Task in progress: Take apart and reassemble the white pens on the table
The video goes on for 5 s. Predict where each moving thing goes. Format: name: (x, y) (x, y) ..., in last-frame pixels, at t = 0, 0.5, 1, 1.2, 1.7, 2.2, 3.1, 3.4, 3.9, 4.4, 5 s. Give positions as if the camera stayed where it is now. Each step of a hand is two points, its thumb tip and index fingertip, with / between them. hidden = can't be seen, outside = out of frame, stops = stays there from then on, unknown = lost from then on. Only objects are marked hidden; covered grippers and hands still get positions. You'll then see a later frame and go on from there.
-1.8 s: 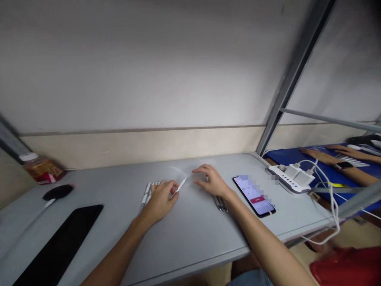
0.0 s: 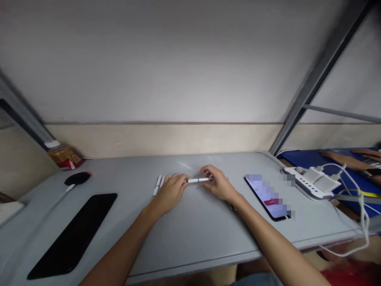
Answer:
white retractable pen: (196, 180) (194, 178) (193, 178) (193, 182) (196, 182) (194, 178) (194, 183) (195, 176) (225, 172) (225, 173) (222, 187)
left hand: (187, 183)/(188, 184) (185, 180)/(188, 182) (186, 181)/(189, 181) (188, 183)/(188, 187) (187, 183)/(189, 186) (185, 182)/(188, 185) (182, 182)/(185, 189) (187, 182)/(188, 180) (169, 180)/(171, 177) (171, 181)/(171, 178) (172, 182)/(171, 179)
right hand: (202, 183)/(199, 173) (208, 178)/(202, 177) (205, 177)/(198, 175) (200, 181)/(194, 179) (204, 177)/(206, 186) (205, 183)/(204, 177) (202, 180)/(204, 190) (205, 171)/(203, 175) (220, 158)/(217, 153) (219, 158)/(216, 154) (211, 168)/(211, 168)

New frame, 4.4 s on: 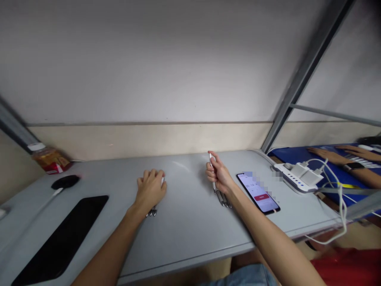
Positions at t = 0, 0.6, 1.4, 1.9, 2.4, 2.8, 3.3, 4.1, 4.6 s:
white retractable pen: (212, 172) (211, 185) (214, 195) stops
white retractable pen: hidden hidden (163, 183) (172, 185) (186, 178) (187, 179) (188, 179) (188, 180) (188, 176)
left hand: (165, 182)/(165, 179) (166, 183)/(165, 180) (165, 183)/(164, 181) (174, 186)/(170, 189) (183, 183)/(184, 184) (175, 183)/(177, 189) (178, 182)/(178, 186) (180, 184)/(181, 186) (177, 180)/(182, 178)
right hand: (212, 158)/(209, 155) (205, 168)/(205, 168) (207, 175)/(206, 172) (206, 172)/(204, 169) (195, 175)/(197, 183) (195, 176)/(196, 184) (195, 180)/(194, 175) (197, 182)/(194, 180) (206, 174)/(200, 172)

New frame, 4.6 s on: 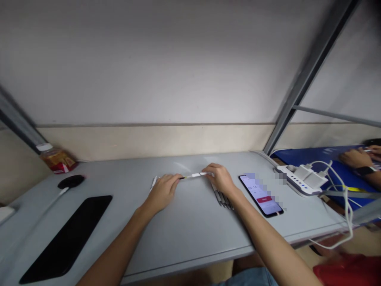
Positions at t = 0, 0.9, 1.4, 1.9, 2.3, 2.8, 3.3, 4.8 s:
white retractable pen: (190, 176) (189, 179) (189, 179) (189, 179) (188, 180) (186, 180) (216, 177) (210, 188)
left hand: (179, 181)/(185, 179) (182, 183)/(183, 185) (182, 183)/(184, 186) (182, 183)/(184, 185) (180, 183)/(181, 186) (173, 184)/(178, 188) (168, 176)/(167, 176) (168, 183)/(167, 182)
right hand: (208, 175)/(202, 173) (198, 183)/(197, 176) (199, 180)/(198, 180) (198, 179)/(199, 181) (197, 183)/(195, 179) (195, 177)/(199, 187) (213, 160)/(209, 159) (204, 177)/(204, 172)

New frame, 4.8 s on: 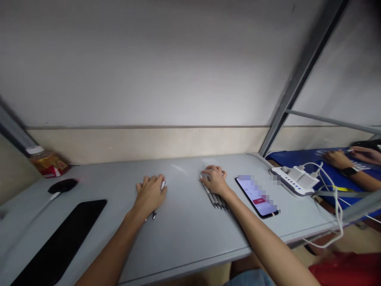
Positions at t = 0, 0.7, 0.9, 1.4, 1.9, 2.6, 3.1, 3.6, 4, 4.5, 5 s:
white retractable pen: (207, 191) (212, 201) stops
white retractable pen: (162, 188) (161, 190) (162, 189) (164, 187) (171, 182) (185, 181) (182, 182) (183, 179) (186, 182) stops
left hand: (165, 187)/(164, 185) (165, 189)/(164, 187) (163, 190)/(164, 187) (165, 189)/(166, 187) (171, 185)/(173, 183) (178, 184)/(181, 184) (170, 184)/(174, 190) (173, 182)/(174, 188) (175, 183)/(176, 189) (179, 186)/(180, 185) (177, 185)/(177, 190)
right hand: (201, 179)/(201, 175) (202, 180)/(201, 176) (203, 179)/(201, 174) (204, 185)/(201, 179) (202, 179)/(200, 174) (197, 176)/(198, 187) (194, 181)/(194, 186) (192, 182)/(191, 181) (195, 183)/(194, 179) (195, 181)/(192, 183) (200, 181)/(196, 181)

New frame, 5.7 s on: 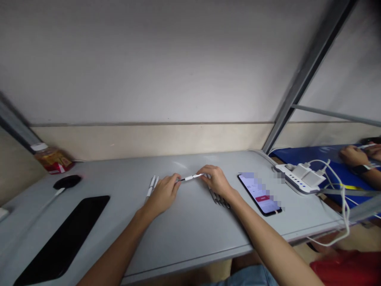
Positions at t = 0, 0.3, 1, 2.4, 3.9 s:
white retractable pen: (188, 179) (188, 179) (188, 180) (188, 180) (217, 169)
left hand: (181, 182)/(183, 181) (181, 183)/(181, 185) (181, 183)/(183, 185) (179, 183)/(179, 189) (163, 178)/(159, 175)
right hand: (201, 176)/(196, 176) (196, 179)/(194, 178) (198, 180)/(197, 180) (195, 181)/(192, 180) (213, 159)/(210, 153)

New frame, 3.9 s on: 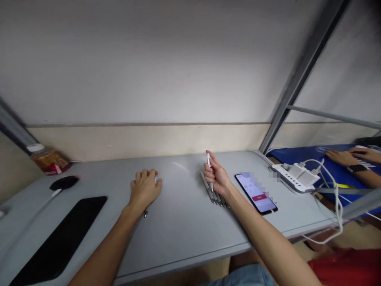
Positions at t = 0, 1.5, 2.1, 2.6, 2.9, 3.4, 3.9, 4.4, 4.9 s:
white retractable pen: (210, 170) (202, 187) (205, 195) stops
white retractable pen: hidden hidden (155, 183) (165, 183) (183, 181) (186, 177) stops
left hand: (161, 179)/(157, 177) (163, 181)/(160, 178) (157, 184)/(153, 183) (166, 185)/(165, 188) (183, 184)/(186, 183) (177, 181)/(178, 182) (170, 185)/(175, 189) (173, 182)/(175, 188) (176, 182)/(177, 188)
right hand: (210, 160)/(208, 154) (198, 187)/(199, 177) (199, 187)/(199, 177) (205, 167)/(204, 166) (190, 186)/(186, 173) (196, 172)/(196, 182) (193, 176)/(196, 185) (194, 183)/(194, 174) (194, 181)/(193, 179)

